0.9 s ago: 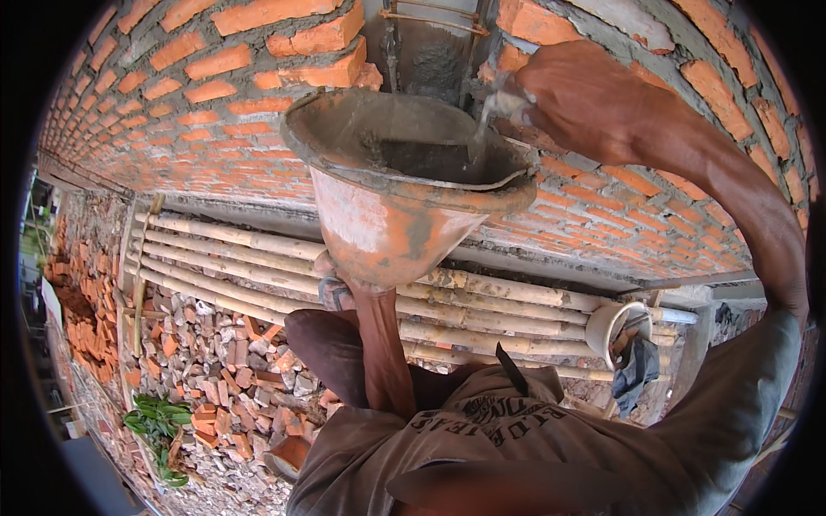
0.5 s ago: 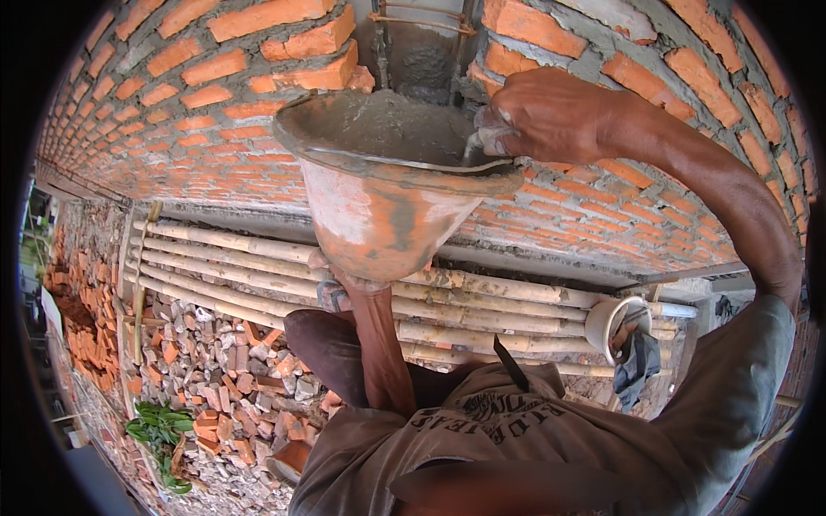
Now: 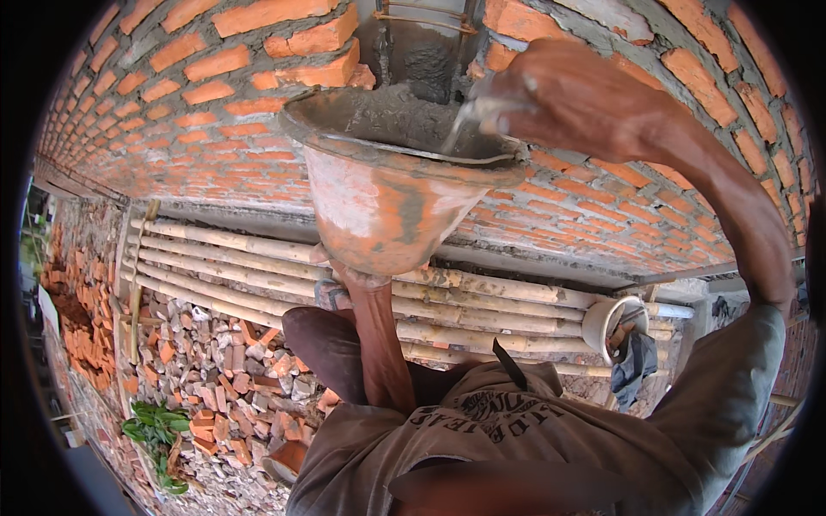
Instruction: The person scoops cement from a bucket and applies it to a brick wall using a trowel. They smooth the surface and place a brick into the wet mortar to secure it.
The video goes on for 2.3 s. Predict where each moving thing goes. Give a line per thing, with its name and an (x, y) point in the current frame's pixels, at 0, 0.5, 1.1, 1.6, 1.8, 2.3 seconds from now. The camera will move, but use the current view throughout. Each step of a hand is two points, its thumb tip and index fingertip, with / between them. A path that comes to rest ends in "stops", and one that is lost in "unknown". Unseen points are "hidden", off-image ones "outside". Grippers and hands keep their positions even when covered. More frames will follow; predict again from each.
metal trowel: (452, 137) (453, 130) (472, 149) (460, 110) (441, 142) (454, 151)
right hand: (510, 110)/(531, 100) (519, 91)/(544, 87) (512, 118)/(532, 104) (523, 102)/(547, 93) (479, 132)/(500, 112) (483, 143)/(503, 127)

